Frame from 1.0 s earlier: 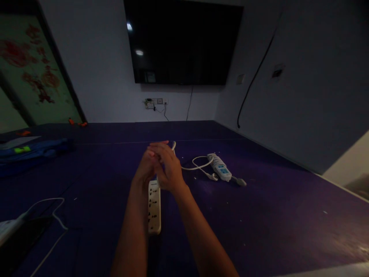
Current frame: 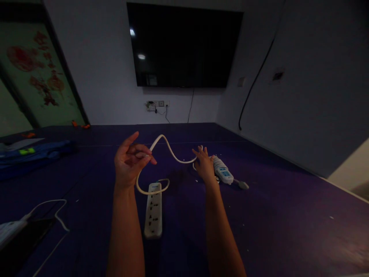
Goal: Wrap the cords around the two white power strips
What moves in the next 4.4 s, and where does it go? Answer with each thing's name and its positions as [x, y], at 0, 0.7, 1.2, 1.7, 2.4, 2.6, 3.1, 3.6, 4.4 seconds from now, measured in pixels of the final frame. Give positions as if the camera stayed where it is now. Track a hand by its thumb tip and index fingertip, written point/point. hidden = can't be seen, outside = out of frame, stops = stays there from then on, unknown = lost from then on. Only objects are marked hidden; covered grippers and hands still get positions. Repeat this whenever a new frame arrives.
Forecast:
long white power strip with cord: [154, 209] [158, 212] [159, 212] [155, 210] [155, 210] [155, 210] [155, 210] [159, 211] [177, 202]
left hand: [152, 159]/[138, 134] [178, 154]/[179, 147] [180, 155]/[178, 163] [125, 141]/[134, 150] [103, 147]/[112, 148] [100, 149]/[112, 149] [70, 156]/[95, 154] [94, 149]/[105, 146] [121, 142]/[133, 142]
right hand: [197, 160]/[192, 150] [205, 140]/[198, 137] [205, 138]/[197, 131] [177, 191]/[170, 169] [170, 157]/[167, 151] [169, 158]/[166, 153] [169, 159]/[164, 161] [178, 157]/[177, 165] [198, 161]/[197, 160]

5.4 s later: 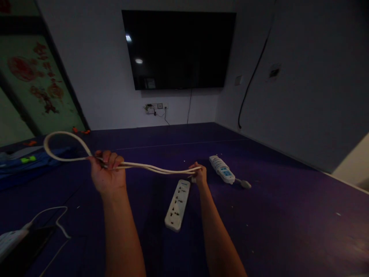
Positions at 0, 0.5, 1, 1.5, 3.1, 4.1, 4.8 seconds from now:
long white power strip with cord: [178, 204] [180, 209] [180, 199] [179, 199] [170, 222] stops
left hand: [85, 149]/[100, 156] [113, 158]/[116, 164] [142, 159]/[140, 151] [164, 184]/[167, 182] [178, 168]/[185, 163] [174, 161]/[175, 161] [181, 165]/[178, 163]
right hand: [195, 163]/[191, 170] [197, 166]/[195, 170] [200, 151]/[199, 161] [194, 151]/[191, 161] [174, 159]/[174, 166] [194, 153]/[192, 141] [189, 151]/[197, 142]

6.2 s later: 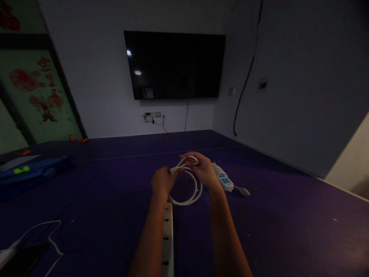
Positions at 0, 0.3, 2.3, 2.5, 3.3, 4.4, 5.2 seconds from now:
left hand: [180, 169]/[172, 177] [171, 165]/[167, 174] [170, 158]/[168, 162] [168, 157]/[167, 162] [171, 161]/[167, 162] [171, 160]/[157, 158] [155, 164]/[157, 166]
right hand: [186, 164]/[184, 157] [175, 164]/[167, 159] [174, 180]/[158, 180] [175, 181]/[158, 180] [173, 185]/[153, 182] [173, 175]/[172, 173] [178, 177]/[179, 183]

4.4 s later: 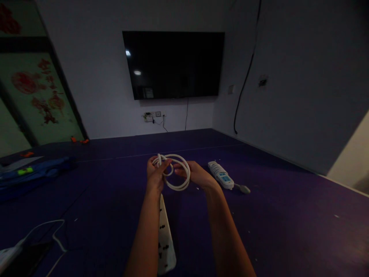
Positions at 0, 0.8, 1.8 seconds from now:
long white power strip with cord: [165, 232] [163, 232] [161, 225]
left hand: [171, 159]/[158, 157] [156, 163]/[157, 165] [162, 166]/[159, 169]
right hand: [173, 173]/[172, 171] [177, 175]/[180, 181] [175, 163]/[176, 163]

